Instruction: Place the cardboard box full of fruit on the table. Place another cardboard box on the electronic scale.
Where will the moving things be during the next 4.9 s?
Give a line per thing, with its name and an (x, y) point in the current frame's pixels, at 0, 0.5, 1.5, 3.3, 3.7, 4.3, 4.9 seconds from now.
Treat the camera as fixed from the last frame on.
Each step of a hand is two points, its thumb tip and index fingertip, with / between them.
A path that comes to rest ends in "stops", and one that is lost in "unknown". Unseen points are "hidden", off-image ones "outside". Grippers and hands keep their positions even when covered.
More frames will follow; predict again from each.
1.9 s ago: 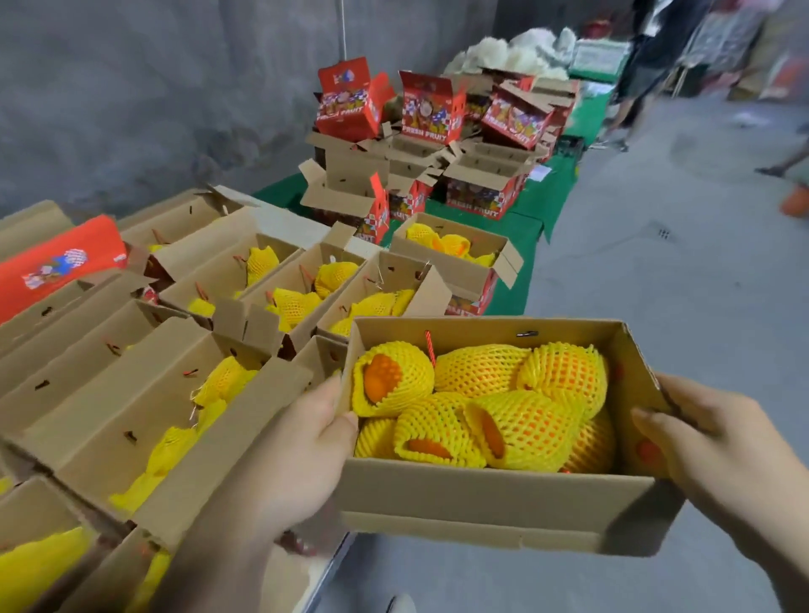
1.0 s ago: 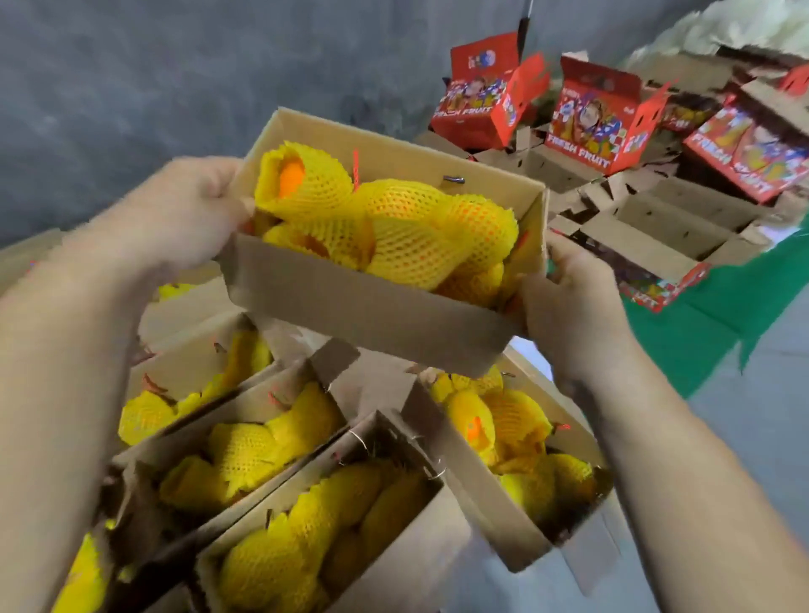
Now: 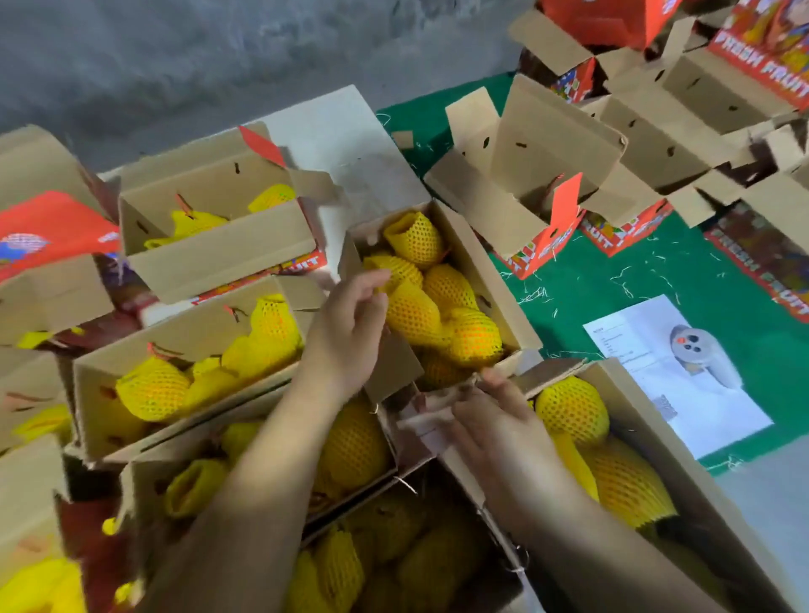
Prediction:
cardboard box of netted fruit: (398, 556) outside outside hidden hidden hidden outside
left hand: (378, 293)/(385, 274) outside outside unknown
right hand: (455, 410)/(455, 380) (461, 585)/(455, 503) outside unknown

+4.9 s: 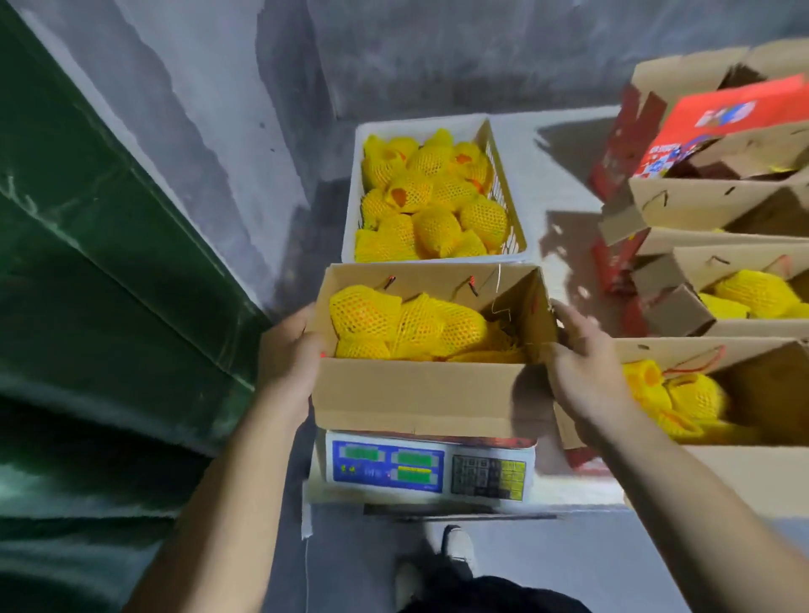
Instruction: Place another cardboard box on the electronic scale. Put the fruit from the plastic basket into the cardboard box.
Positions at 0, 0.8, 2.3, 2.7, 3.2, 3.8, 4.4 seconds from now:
fruit in yellow foam net: (396, 236) (396, 236) (396, 236) (396, 236) (395, 208) (414, 317) (322, 298)
fruit in yellow foam net: (437, 231) (437, 231) (437, 231) (437, 231) (428, 225) (438, 156) (392, 347)
left hand: (324, 345)/(346, 309) (289, 434)/(301, 419) (391, 255)/(390, 234) (389, 263)/(373, 246) (403, 229)/(389, 192) (422, 298)/(407, 262) (261, 289)/(314, 290)
right hand: (542, 345)/(521, 305) (421, 476)/(450, 415) (470, 235)/(472, 196) (486, 238)/(477, 215) (413, 223)/(432, 213) (422, 182)/(451, 153) (331, 309)/(362, 272)

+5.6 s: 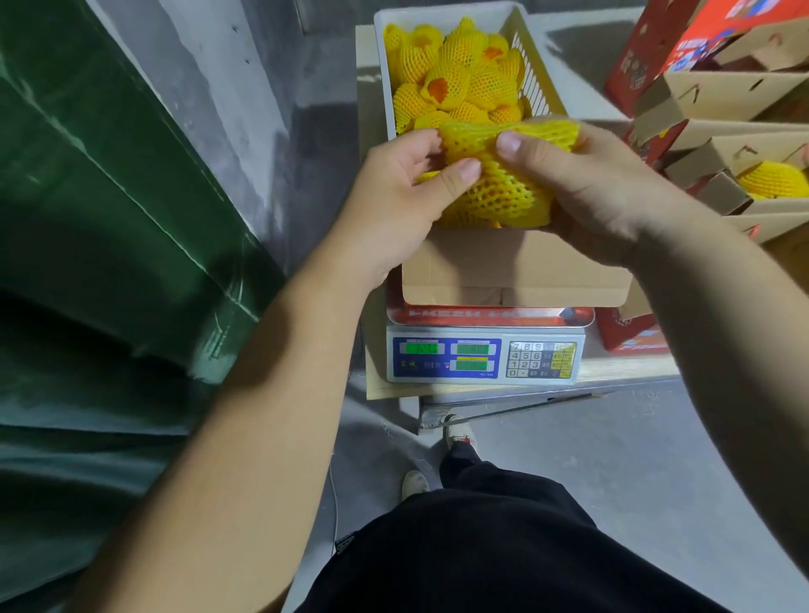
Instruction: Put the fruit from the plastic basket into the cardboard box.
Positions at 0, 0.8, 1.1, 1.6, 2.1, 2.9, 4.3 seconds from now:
fruit in yellow foam net: (436, 196) hidden hidden hidden hidden (492, 204) (492, 204)
fruit in yellow foam net: (502, 177) (467, 176) (458, 167) (480, 148) (500, 188) (577, 184) (577, 184)
fruit in yellow foam net: hidden hidden hidden hidden hidden (483, 69) (495, 39)
fruit in yellow foam net: hidden hidden hidden hidden hidden (541, 19) (554, 8)
left hand: (465, 164)/(471, 144) (447, 189)/(449, 174) (451, 199)/(456, 186) (445, 172)/(437, 143) (484, 94)/(501, 104) (516, 105)/(522, 103) (528, 29)/(471, 40)
right hand: (500, 142)/(487, 140) (448, 204)/(443, 161) (448, 198)/(445, 149) (459, 175)/(477, 125) (495, 125)/(485, 132) (551, 65)/(553, 79) (525, 14)/(541, 4)

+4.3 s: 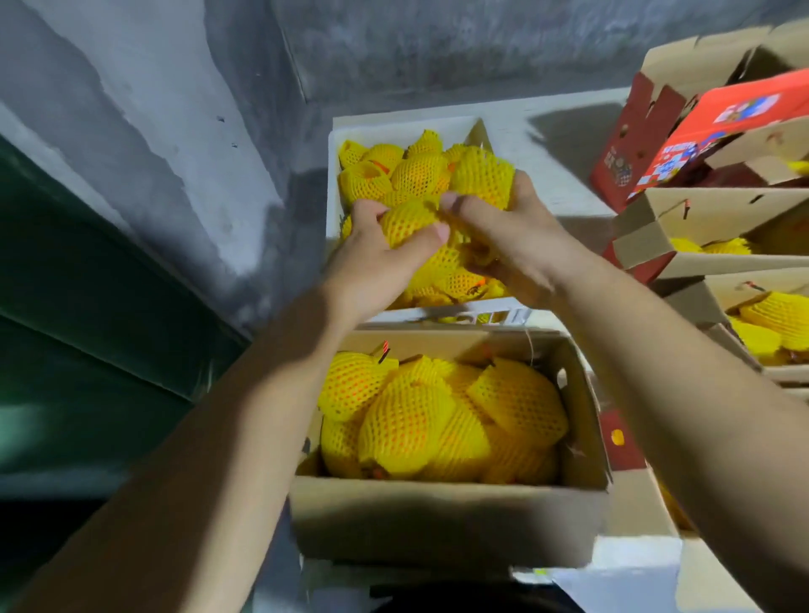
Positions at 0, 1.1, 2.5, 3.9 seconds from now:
fruit in yellow foam net: (411, 227) (302, 590) (298, 487) (327, 497)
fruit in yellow foam net: (480, 190) (409, 416) (495, 458) (495, 458)
left hand: (444, 225)/(393, 213) (336, 541)/(356, 483) (303, 462)/(315, 410) (318, 392)/(305, 355)
right hand: (442, 205)/(467, 182) (292, 591)/(442, 378) (296, 494)/(320, 391) (547, 389)/(568, 322)

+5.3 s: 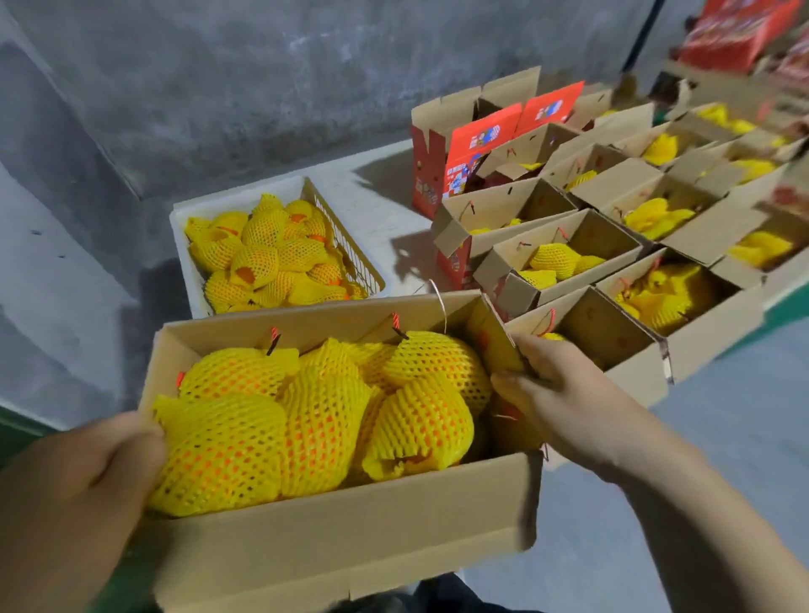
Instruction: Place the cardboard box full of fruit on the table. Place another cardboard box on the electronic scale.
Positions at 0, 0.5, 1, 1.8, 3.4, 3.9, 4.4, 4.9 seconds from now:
cardboard box of netted fruit: (341, 449) (586, 440) outside outside outside stops
cardboard box of netted fruit: (758, 250) (758, 250) (758, 250) (758, 250) (758, 250) (761, 253) (749, 268) (777, 266)
right hand: (492, 371)/(476, 370) (801, 428)/(775, 419) outside outside outside outside outside outside

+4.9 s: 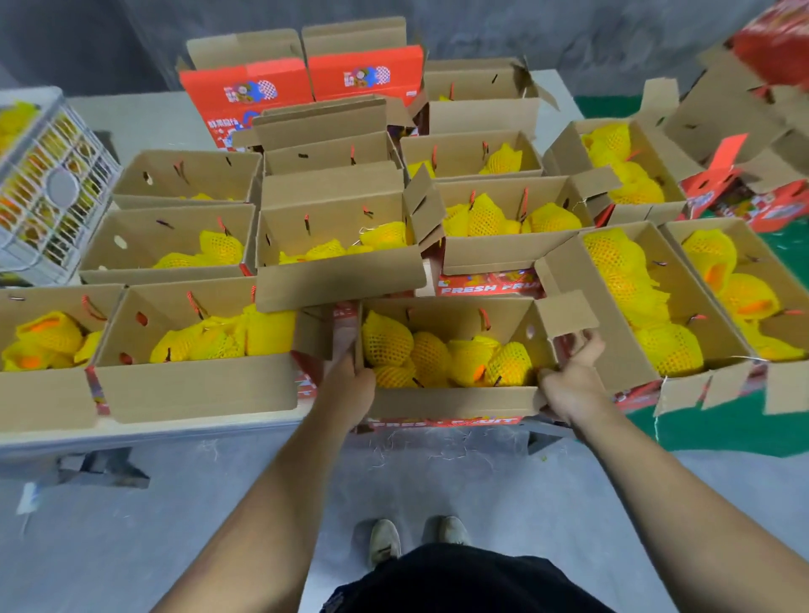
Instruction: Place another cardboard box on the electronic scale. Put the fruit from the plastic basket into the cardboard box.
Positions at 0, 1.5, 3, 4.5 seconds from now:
cardboard box of netted fruit: (453, 356) (383, 558) outside outside
left hand: (366, 361)/(363, 331) (230, 578)/(236, 516) outside outside
right hand: (543, 374)/(575, 332) outside outside outside

